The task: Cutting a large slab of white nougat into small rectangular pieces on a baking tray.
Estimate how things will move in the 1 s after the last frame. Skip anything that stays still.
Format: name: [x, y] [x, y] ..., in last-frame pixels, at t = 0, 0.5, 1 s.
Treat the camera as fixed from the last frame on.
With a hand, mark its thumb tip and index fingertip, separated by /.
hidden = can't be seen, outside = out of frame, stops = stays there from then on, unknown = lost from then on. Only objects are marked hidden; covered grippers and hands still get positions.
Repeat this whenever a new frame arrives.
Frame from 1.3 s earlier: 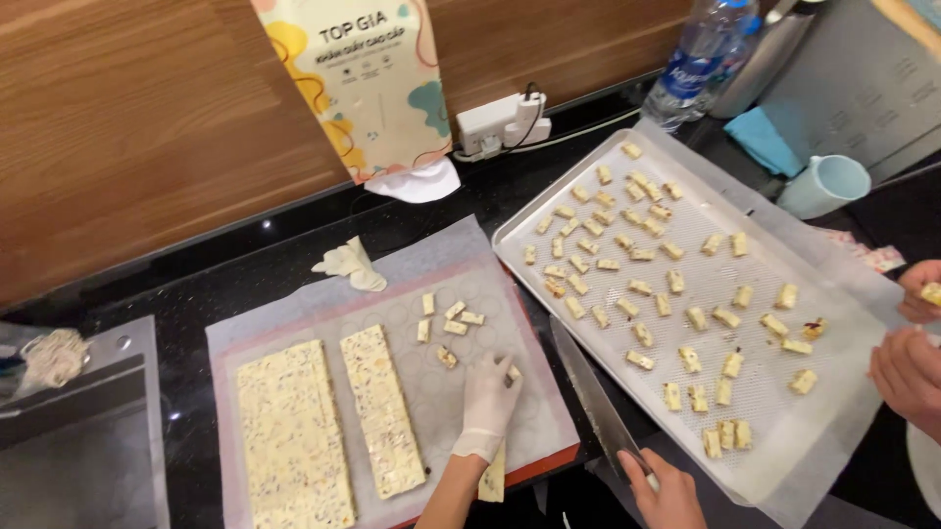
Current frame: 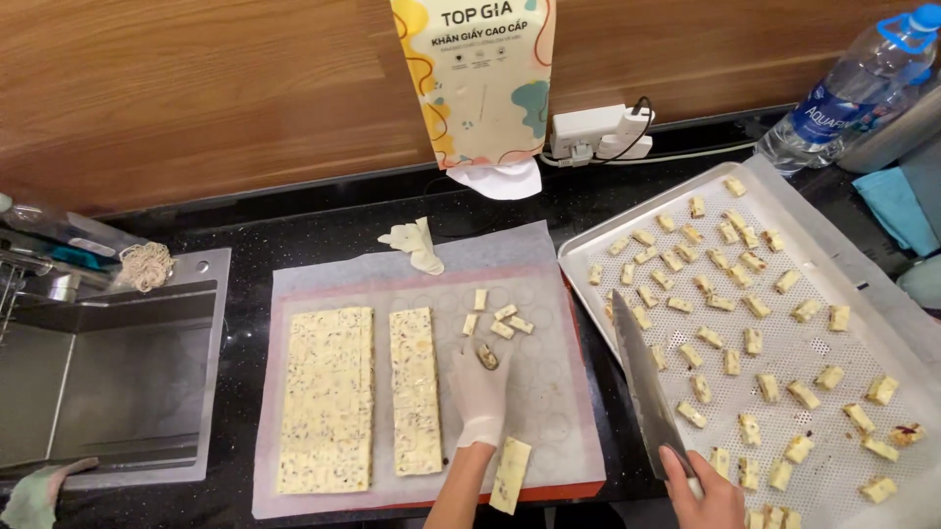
large kitchen knife: [648, 389] [640, 451] [726, 507]
small nougat piece with brown nuts: [487, 356] [523, 355] [748, 370]
left hand: [507, 356]/[479, 339] [509, 355]/[517, 344] [740, 381]/[759, 359]
right hand: [667, 466]/[675, 472] [644, 521]/outside outside

